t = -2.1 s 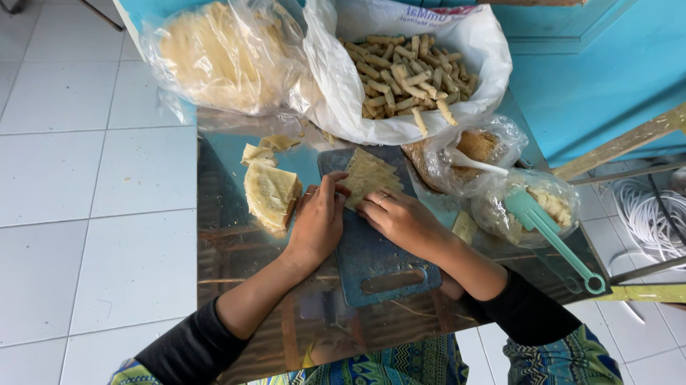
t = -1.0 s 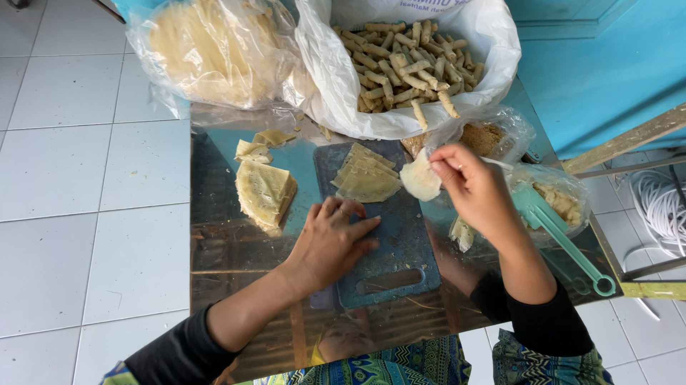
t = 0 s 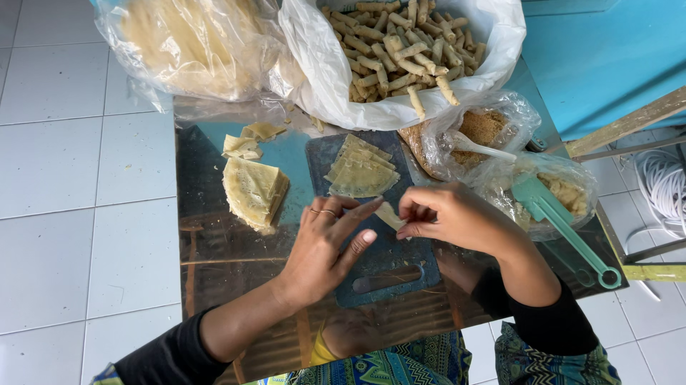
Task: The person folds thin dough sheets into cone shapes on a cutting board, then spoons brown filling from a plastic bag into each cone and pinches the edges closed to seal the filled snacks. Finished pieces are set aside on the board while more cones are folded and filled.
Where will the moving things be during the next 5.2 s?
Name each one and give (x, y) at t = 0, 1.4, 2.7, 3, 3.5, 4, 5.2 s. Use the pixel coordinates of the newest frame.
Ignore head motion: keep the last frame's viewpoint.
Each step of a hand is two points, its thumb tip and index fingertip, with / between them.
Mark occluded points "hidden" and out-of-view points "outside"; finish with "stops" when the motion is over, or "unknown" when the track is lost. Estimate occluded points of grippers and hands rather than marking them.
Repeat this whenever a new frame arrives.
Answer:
thin wedge-shaped dough sheet: (389, 216) (376, 240) (387, 233) stops
small torn dough scrap: hidden hidden (460, 225) (442, 223) (387, 266) (377, 249) hidden
left hand: (373, 237)/(378, 200) (355, 221)/(364, 198) (360, 248)/(347, 237) (353, 245)/(344, 237) (378, 259)/(385, 222) (371, 248)/(370, 225) (358, 230)/(358, 211)
right hand: (401, 236)/(408, 220) (395, 228)/(406, 220) (458, 209)/(469, 201) (447, 218)/(457, 209) (390, 258)/(378, 230) (394, 242)/(386, 218) (412, 237)/(420, 221)

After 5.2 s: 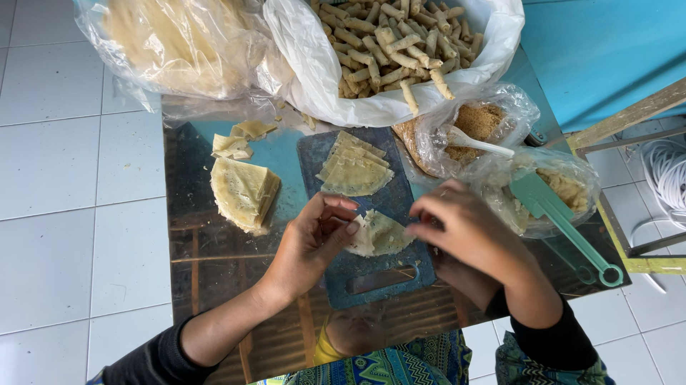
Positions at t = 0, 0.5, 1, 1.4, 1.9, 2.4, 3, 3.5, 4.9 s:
thin wedge-shaped dough sheet: (381, 234) (382, 237) (382, 246) (385, 241) (391, 236) (391, 236) (391, 236) (391, 236) (396, 233)
left hand: (354, 229)/(354, 209) (351, 230)/(351, 209) (369, 247)/(368, 221) (374, 254)/(379, 223) (361, 242)/(352, 236) (366, 243)/(359, 237) (370, 243)/(363, 221) (371, 236)/(366, 216) (386, 239)/(375, 215)
right hand: (409, 234)/(417, 218) (411, 237)/(413, 220) (388, 247)/(380, 232) (392, 237)/(393, 218) (458, 162)/(469, 154) (481, 156)/(488, 141) (505, 144)/(498, 137) (526, 159)/(519, 150) (461, 172)/(468, 161)

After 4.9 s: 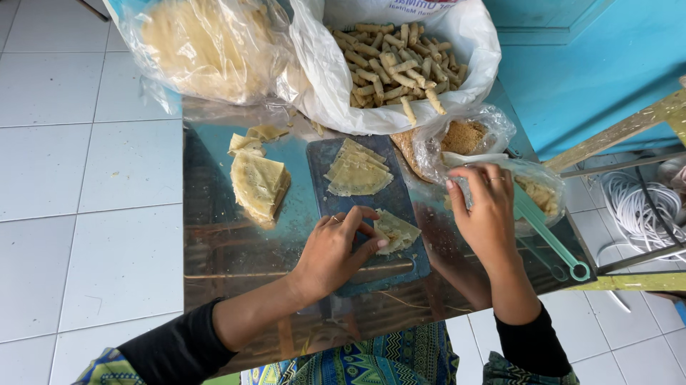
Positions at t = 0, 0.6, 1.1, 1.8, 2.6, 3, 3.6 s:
thin wedge-shaped dough sheet: (394, 231) (386, 235) (385, 234) (386, 229) (382, 225) stops
left hand: (381, 243)/(372, 220) (365, 264)/(373, 248) (371, 242)/(369, 240) (379, 246)/(376, 238) (377, 244)/(375, 236) (374, 228)/(365, 219) (377, 234)/(368, 231)
right hand: (449, 183)/(455, 173) (402, 241)/(408, 237) (396, 269)/(395, 244) (399, 259)/(397, 238) (392, 243)/(389, 233) (387, 231)/(390, 221) (391, 235)/(393, 227)

